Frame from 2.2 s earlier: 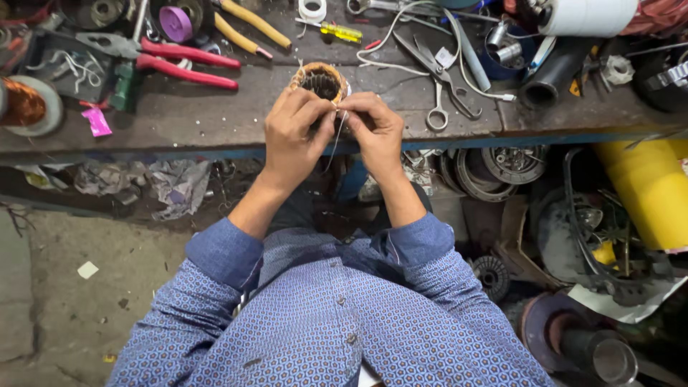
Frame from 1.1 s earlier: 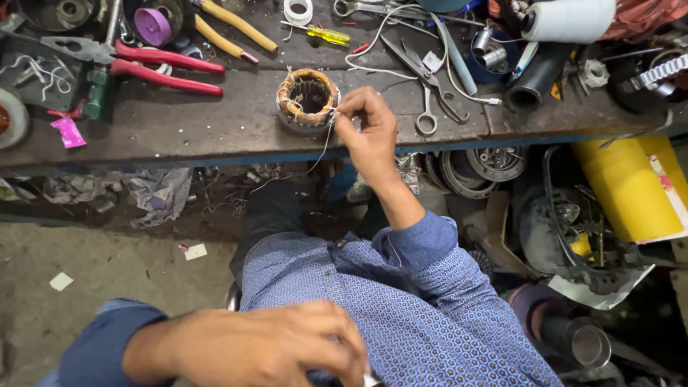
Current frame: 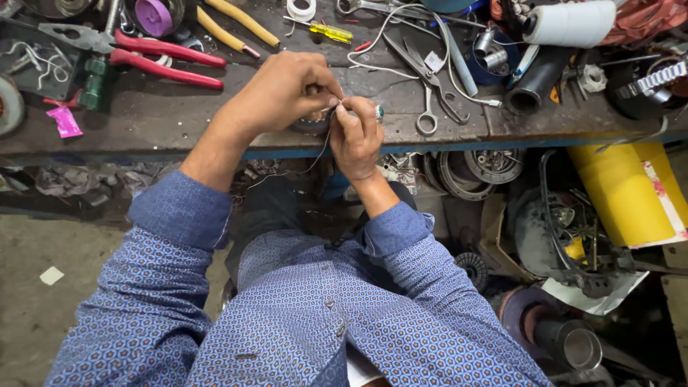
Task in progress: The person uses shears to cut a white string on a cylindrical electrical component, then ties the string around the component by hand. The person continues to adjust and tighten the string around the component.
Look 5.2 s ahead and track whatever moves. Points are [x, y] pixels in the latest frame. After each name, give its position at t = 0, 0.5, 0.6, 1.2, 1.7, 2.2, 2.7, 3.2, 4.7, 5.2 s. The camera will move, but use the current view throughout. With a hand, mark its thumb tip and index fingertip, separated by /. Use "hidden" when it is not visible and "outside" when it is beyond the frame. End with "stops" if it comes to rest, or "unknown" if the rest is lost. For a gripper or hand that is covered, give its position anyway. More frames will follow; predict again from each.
copper-wound motor stator: [311, 110] [313, 97] [315, 96] [316, 96] [311, 95] [305, 94] [304, 97] [300, 112] [296, 108] [288, 111]
white string: [330, 127] [331, 125] [331, 124] [330, 123] [330, 118] [312, 126] [312, 126] [287, 124] [269, 126] [273, 126]
left hand: [333, 103]/[338, 94] [326, 106]/[325, 96] [326, 106]/[323, 96] [327, 105]/[318, 95] [313, 100]/[306, 91] [292, 106]/[269, 88] [290, 114]/[274, 73] [289, 133]/[276, 94] [299, 166]/[269, 121] [270, 137]/[260, 130]
right hand: [337, 109]/[340, 106] [336, 110]/[343, 108] [335, 111]/[342, 107] [334, 110]/[341, 106] [337, 119]/[339, 114] [341, 109]/[344, 97] [329, 103]/[329, 83] [299, 130]/[305, 100] [319, 111]/[315, 96] [288, 123]/[290, 116]

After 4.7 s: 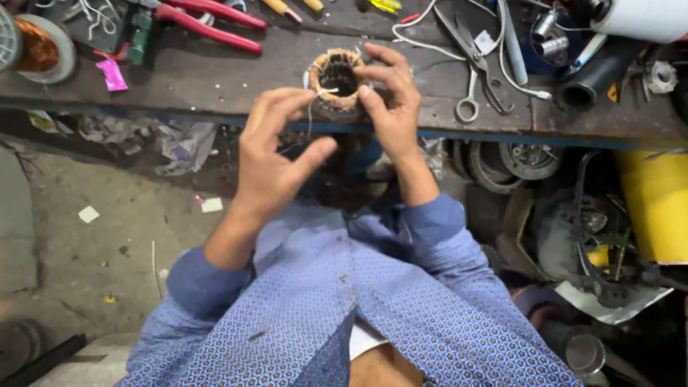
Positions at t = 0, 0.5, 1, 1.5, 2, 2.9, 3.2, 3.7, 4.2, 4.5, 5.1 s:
copper-wound motor stator: [338, 84] [329, 86] [326, 80] [324, 87] [326, 85] [320, 82] [320, 83] [323, 83] [324, 83] [329, 83] [329, 78]
white string: [312, 102] [312, 100] [311, 94] [307, 93] [303, 102] [302, 93] [304, 93] [288, 107] [299, 84] [297, 85] [298, 67]
left hand: [338, 147]/[314, 98] [308, 111]/[299, 103] [304, 103]/[299, 104] [301, 93]/[295, 80] [319, 82]/[316, 79] [307, 112]/[296, 100] [300, 104]/[294, 101] [276, 84]/[286, 94] [290, 79]/[296, 94] [291, 66]/[297, 73] [291, 57]/[295, 58]
right hand: [362, 90]/[359, 73] [328, 98]/[331, 91] [327, 82]/[334, 82] [316, 80]/[319, 73] [323, 70]/[324, 71] [314, 84]/[316, 80] [314, 85]/[315, 82] [314, 83]/[317, 82] [315, 81]/[323, 87] [319, 81]/[319, 80] [322, 71]/[318, 70]

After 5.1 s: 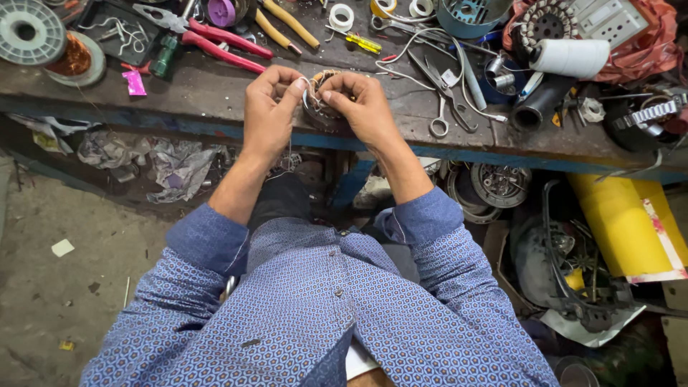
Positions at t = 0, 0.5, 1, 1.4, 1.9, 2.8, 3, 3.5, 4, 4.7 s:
white string: [305, 91] [313, 91] [321, 102] [323, 103] [306, 98] [318, 106] [315, 109] [315, 113] [315, 111] [320, 114]
left hand: [303, 81]/[304, 82] [312, 72]/[311, 74] [323, 97]/[322, 88] [322, 96]/[320, 92] [297, 90]/[303, 94] [314, 111]/[304, 111] [313, 108]/[298, 102] [315, 126]/[303, 136] [301, 112]/[303, 118] [322, 123]/[314, 120]
right hand: [325, 96]/[321, 95] [322, 99]/[323, 94] [328, 98]/[333, 90] [326, 106]/[331, 96] [325, 103]/[326, 91] [326, 102]/[322, 88] [322, 102]/[320, 97] [323, 94]/[321, 92] [328, 102]/[320, 97] [328, 105]/[334, 106]

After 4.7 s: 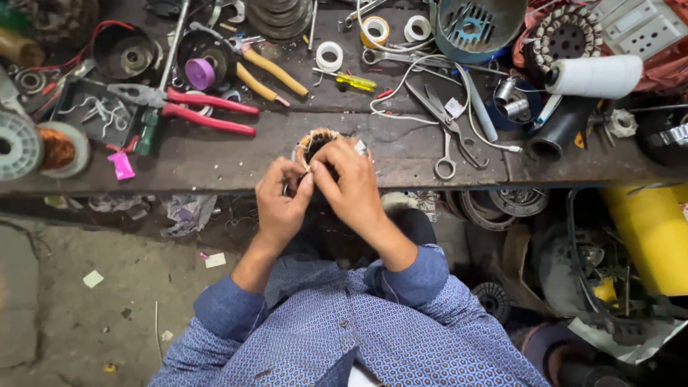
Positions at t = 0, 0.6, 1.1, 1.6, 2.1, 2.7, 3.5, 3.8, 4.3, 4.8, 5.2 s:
copper-wound motor stator: [321, 157] [317, 160] [314, 157] [311, 157] [316, 156] [313, 156] [308, 156] stops
white string: [307, 171] [300, 183] [299, 167] [296, 164] [279, 159] [301, 150] [292, 166] [288, 167] [279, 156] [285, 153] [285, 147]
left hand: [311, 176]/[302, 174] [307, 184]/[293, 181] [277, 154]/[284, 172] [289, 155]/[288, 172] [302, 166]/[284, 134] [301, 146]/[298, 144] [290, 172]/[280, 186] [285, 171]/[281, 182] [272, 149]/[264, 157] [283, 152]/[280, 154] [285, 145]/[280, 145]
right hand: [313, 165]/[320, 164] [314, 167]/[319, 167] [310, 160]/[316, 160] [304, 157]/[312, 159] [333, 155]/[334, 141] [320, 160]/[320, 148] [300, 155]/[306, 157] [298, 160]/[300, 156] [297, 160]/[294, 155] stops

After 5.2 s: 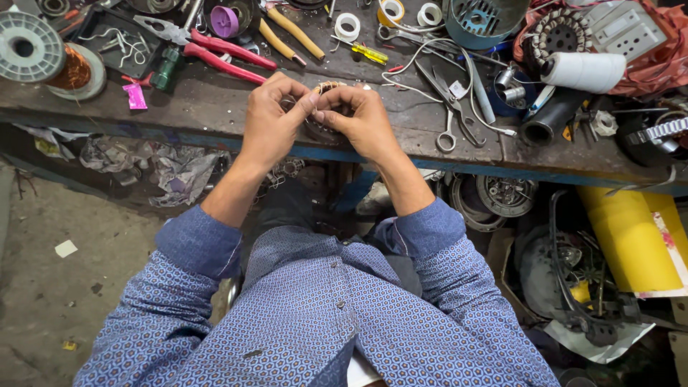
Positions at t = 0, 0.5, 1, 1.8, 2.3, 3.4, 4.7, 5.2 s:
white string: [313, 102] [306, 109] [319, 112] [319, 115] [318, 115] [319, 121] [319, 124] [314, 126]
left hand: [315, 96]/[309, 99] [314, 112]/[319, 97] [319, 112]/[317, 110] [310, 115]/[311, 103] [312, 114]/[312, 110] [316, 111]/[313, 109] [315, 111]/[313, 115] [311, 114]/[311, 116]
right hand: [318, 117]/[318, 109] [323, 111]/[321, 109] [325, 108]/[323, 106] [326, 108]/[331, 100] [326, 109]/[333, 100] [326, 113]/[323, 108] [324, 106]/[326, 100] [323, 123]/[323, 117]

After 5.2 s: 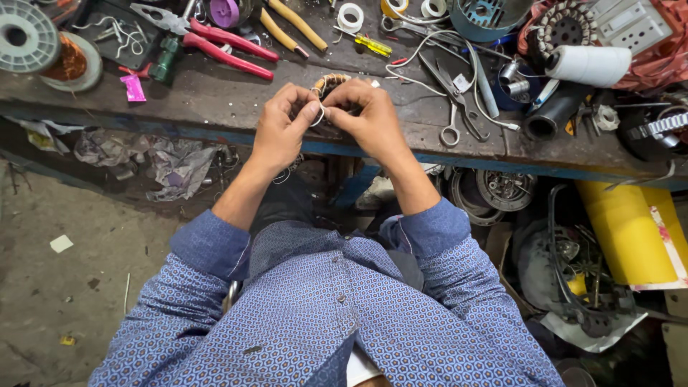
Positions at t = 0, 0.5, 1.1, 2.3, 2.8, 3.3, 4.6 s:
white string: [319, 116] [316, 126] [319, 123] [324, 102] [314, 92] [306, 97] [314, 117]
left hand: [317, 103]/[317, 106] [318, 137]/[307, 131] [309, 118]/[305, 131] [328, 108]/[332, 94] [323, 102]/[322, 97] [301, 91]/[302, 90] [320, 114]/[314, 113]
right hand: [329, 114]/[329, 107] [332, 103]/[332, 102] [331, 102]/[336, 103] [330, 103]/[339, 91] [331, 108]/[333, 104] [335, 108]/[335, 102] [333, 106]/[328, 100]

